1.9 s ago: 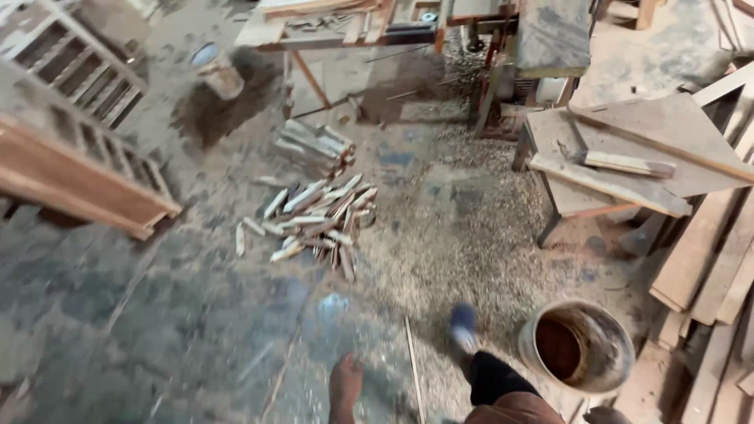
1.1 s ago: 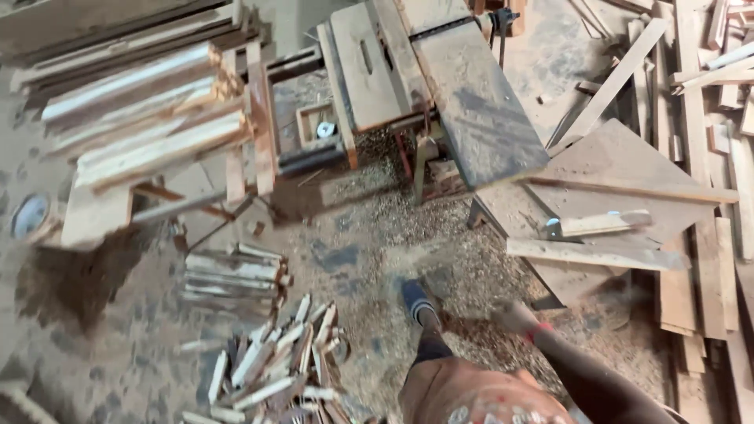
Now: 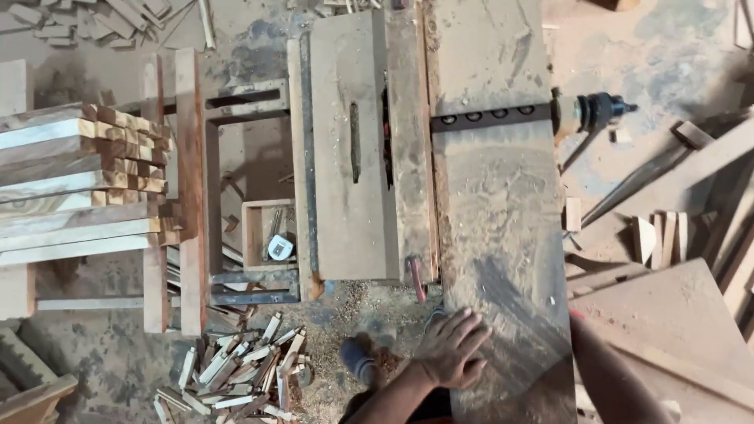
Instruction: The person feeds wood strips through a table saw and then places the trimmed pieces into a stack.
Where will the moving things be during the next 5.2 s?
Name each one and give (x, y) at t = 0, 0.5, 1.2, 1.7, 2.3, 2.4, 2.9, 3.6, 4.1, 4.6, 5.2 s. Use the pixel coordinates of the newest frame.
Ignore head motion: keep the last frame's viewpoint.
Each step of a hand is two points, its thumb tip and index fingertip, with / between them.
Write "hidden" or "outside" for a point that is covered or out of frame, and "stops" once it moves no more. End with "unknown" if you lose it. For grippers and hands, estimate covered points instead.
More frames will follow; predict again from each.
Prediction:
tan wood strip with streaked grain and slotted ends: (57, 203) (57, 203) (57, 203) (57, 203) (57, 203) (57, 203) (79, 274) (253, 330) (417, 396) (440, 373) (444, 293)
left hand: (481, 360)/(485, 327) (481, 354)/(491, 325) (474, 369)/(484, 340) (409, 403)/(421, 380) (208, 353)/(215, 336) (197, 352)/(202, 337) (132, 311)/(136, 296) (240, 312)/(261, 303) (427, 372)/(415, 347) (446, 324)/(437, 290) (445, 248)/(436, 225)
right hand: (534, 287)/(536, 275) (531, 287)/(533, 280) (541, 287)/(542, 279) (537, 313)/(544, 300) (141, 273)/(123, 245) (119, 256)/(94, 228) (166, 260)/(146, 242) (391, 416)/(393, 415) outside outside (447, 414)/(442, 417)

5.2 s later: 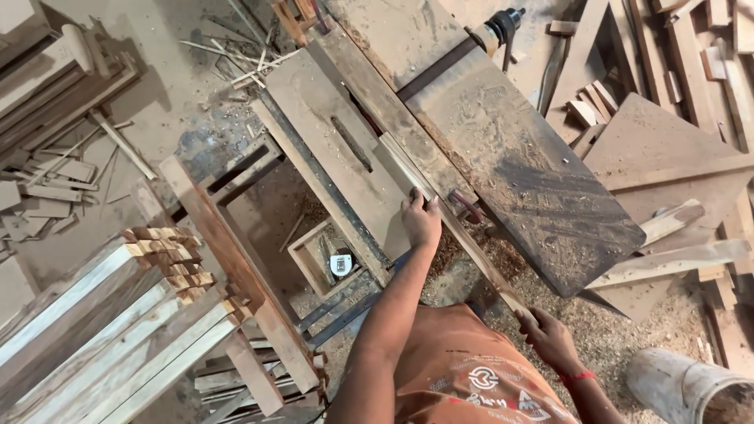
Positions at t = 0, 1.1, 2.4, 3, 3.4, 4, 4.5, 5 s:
tan wood strip with streaked grain and slotted ends: (457, 228) (446, 211) (433, 194) (425, 184) (417, 175) (391, 151) (374, 141) (368, 129)
left hand: (435, 201)/(417, 191) (424, 183)/(411, 177) (411, 169)/(398, 166) (407, 162)/(394, 159) (400, 151)/(387, 149) (391, 144)/(379, 143) (375, 133)/(363, 132) (370, 124)/(360, 123)
right hand: (522, 314)/(521, 324) (509, 291)/(515, 310) (497, 273)/(502, 290) (492, 262)/(498, 275) (484, 247)/(493, 251) (443, 224)/(451, 192) (430, 214)/(436, 186) (434, 208)/(425, 180)

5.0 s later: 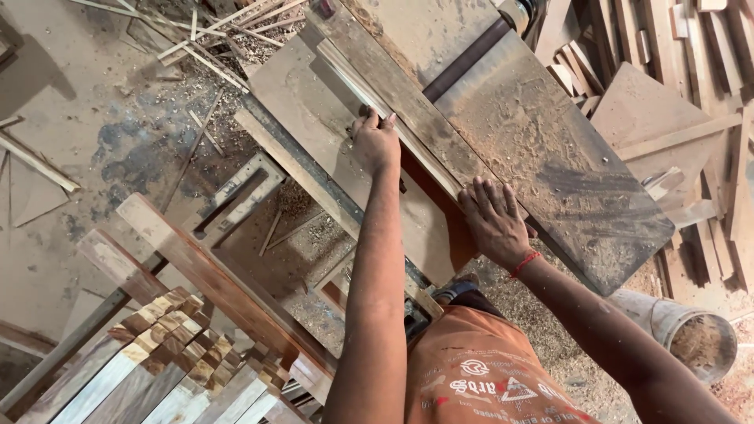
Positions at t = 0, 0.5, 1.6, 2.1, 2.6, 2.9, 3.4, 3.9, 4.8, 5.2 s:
tan wood strip with streaked grain and slotted ends: (398, 127) (388, 115) (385, 88) (383, 104) (388, 108) (393, 109) (388, 106) (388, 103) stops
left hand: (393, 116)/(375, 112) (382, 107)/(366, 104) (364, 68)/(348, 60) (328, 284)/(307, 274) (369, 343)/(346, 336) (371, 344)/(346, 338) (374, 343)/(347, 336) (376, 344)/(347, 337) (379, 344)/(349, 337) (382, 346)/(351, 336)
right hand: (475, 220)/(466, 190) (468, 210)/(456, 181) (431, 151)/(421, 119) (419, 145)/(410, 109) (416, 141)/(405, 107) (415, 137)/(406, 105) (408, 131)/(398, 98) (402, 122)/(393, 89) (399, 116)/(389, 82) (397, 114)/(387, 82)

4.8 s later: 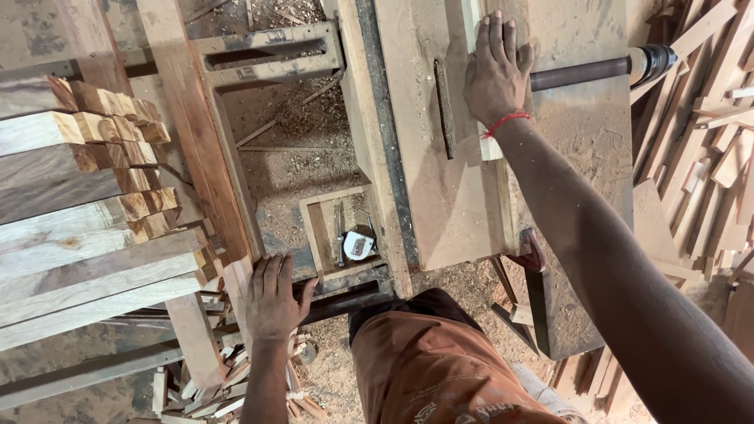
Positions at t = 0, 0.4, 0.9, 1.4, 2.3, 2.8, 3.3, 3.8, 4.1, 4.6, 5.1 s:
tan wood strip with streaked grain and slotted ends: (474, 38) (473, 36) (473, 35) (472, 33) (470, 8) outside outside outside outside outside outside
left hand: (314, 280)/(287, 256) (315, 284)/(287, 257) (314, 285)/(287, 258) (313, 285)/(286, 258) (332, 242)/(315, 221) (394, 40)/(381, 9) outside outside outside outside outside
right hand: (474, 63)/(490, 19) (474, 60)/(488, 18) (474, 58)/(488, 15) (474, 56)/(488, 13) (473, 52)/(487, 7) (476, 39)/outside (478, 19)/outside (472, 20)/outside (470, 22)/outside (469, 21)/outside (492, 18)/outside

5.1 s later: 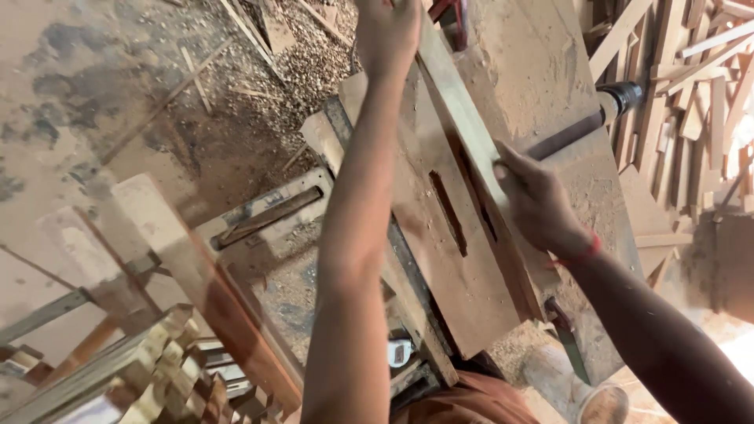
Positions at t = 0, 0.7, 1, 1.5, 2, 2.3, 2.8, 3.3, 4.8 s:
tan wood strip with streaked grain and slotted ends: (469, 124) (450, 288) (458, 326) (500, 371) (505, 392) (448, 406) outside outside outside
left hand: outside (453, 313)/(454, 264) (482, 412)/(485, 344) outside outside outside outside outside outside
right hand: (499, 171)/(495, 143) (557, 400)/(515, 370) outside/(536, 411) outside outside outside outside outside (241, 406)/(210, 411)

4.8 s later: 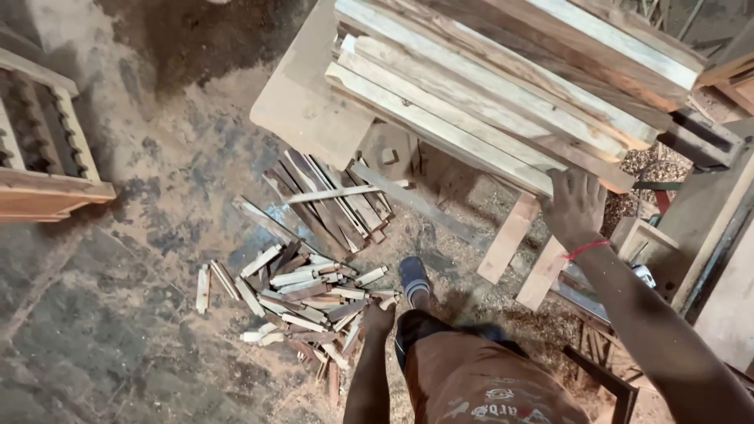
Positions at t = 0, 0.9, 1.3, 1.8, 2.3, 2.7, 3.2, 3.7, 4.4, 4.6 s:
pale cream wood strip with slotted ends: (438, 132) (615, 408) outside outside outside (670, 415) (673, 403) (680, 393) (695, 381) (698, 377)
left hand: (396, 300)/(378, 294) (628, 369)/(610, 351) outside outside outside/(684, 400) (686, 407)/(693, 372) (695, 389)/(695, 365) (701, 380)/(695, 356) (715, 366)/(705, 343) (721, 365)/(707, 341)
right hand: (542, 198)/(550, 173) outside outside outside outside outside outside outside outside outside

